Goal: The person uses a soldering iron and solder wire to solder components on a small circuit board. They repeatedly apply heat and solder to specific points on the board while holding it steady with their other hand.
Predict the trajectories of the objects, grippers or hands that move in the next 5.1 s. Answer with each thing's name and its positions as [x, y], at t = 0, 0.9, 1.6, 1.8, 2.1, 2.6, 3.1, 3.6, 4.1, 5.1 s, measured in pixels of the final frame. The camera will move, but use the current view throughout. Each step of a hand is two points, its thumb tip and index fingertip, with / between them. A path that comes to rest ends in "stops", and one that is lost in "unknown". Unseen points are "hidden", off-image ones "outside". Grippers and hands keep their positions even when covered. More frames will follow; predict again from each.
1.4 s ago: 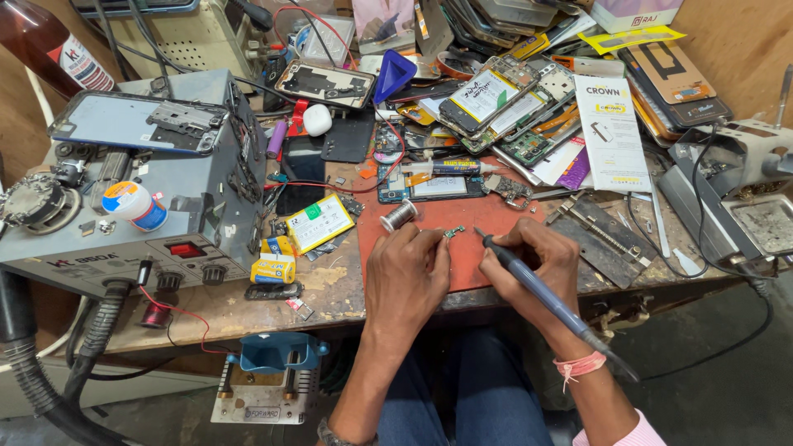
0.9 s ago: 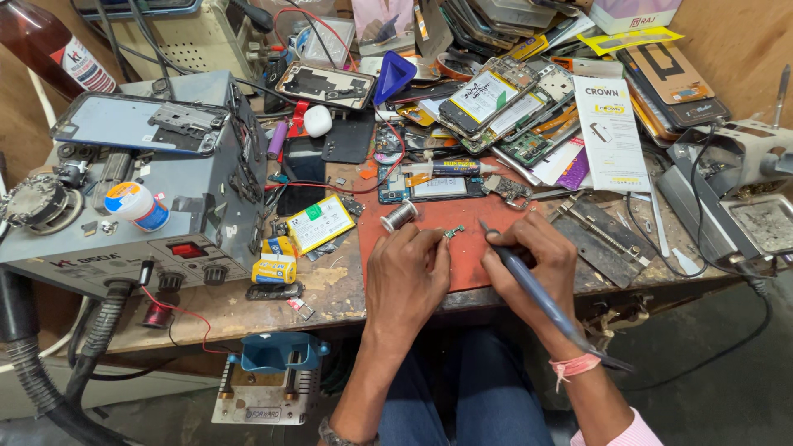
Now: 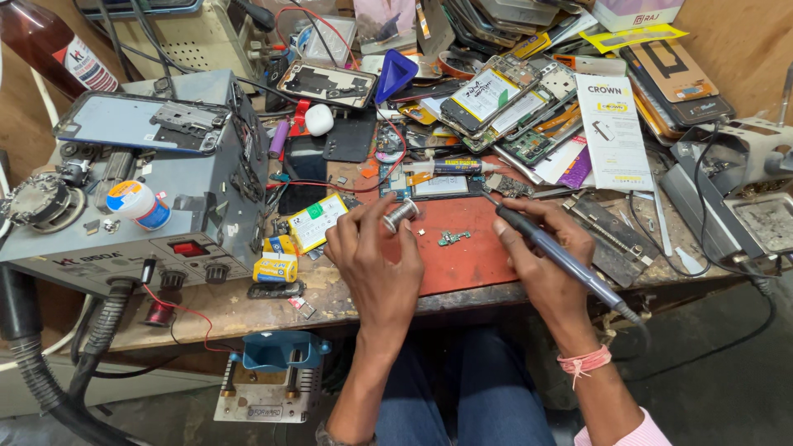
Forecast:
blue-grey soldering iron: [554, 251] [551, 262] [549, 261] [542, 258] [536, 259] [537, 257] [535, 258] [519, 266] [513, 266] [503, 273]
small green circuit board: [454, 237] [454, 237] [462, 236] [460, 236] [461, 240] [460, 243] [461, 239] [462, 246] [465, 255] [463, 254]
left hand: [406, 227]/[389, 198] [425, 232]/[419, 221] [459, 239]/[457, 227] [447, 242]/[452, 222] [459, 249]/[457, 223] [474, 242]/[466, 233] [446, 244]/[451, 220] [466, 266]/[459, 215] stops
right hand: [501, 223]/[506, 204] [496, 224]/[497, 201] [492, 225]/[497, 200] [487, 231]/[494, 200] [481, 238]/[486, 202] [487, 232]/[493, 196] [483, 236]/[486, 200] [473, 241]/[476, 200] [472, 243]/[469, 206] [474, 243]/[469, 201]

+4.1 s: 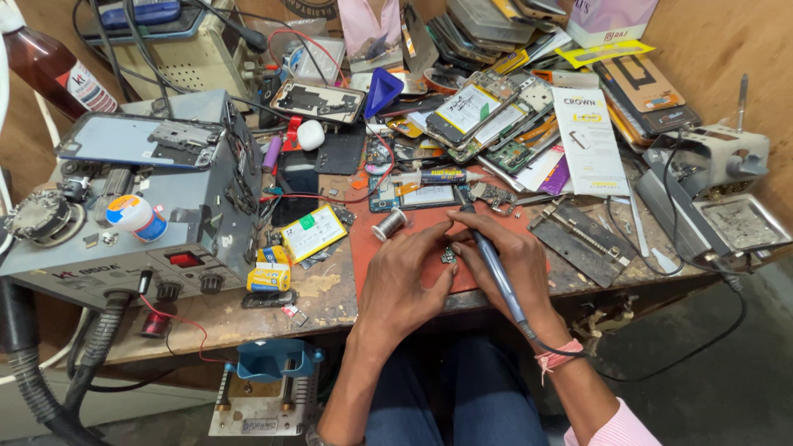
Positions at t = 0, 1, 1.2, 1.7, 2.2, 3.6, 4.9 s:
left hand: [451, 269]/[443, 224] [451, 270]/[440, 220] [451, 271]/[440, 220] [450, 270]/[441, 218] [449, 271]/[439, 215] [442, 268]/[432, 211] [440, 267]/[431, 211]

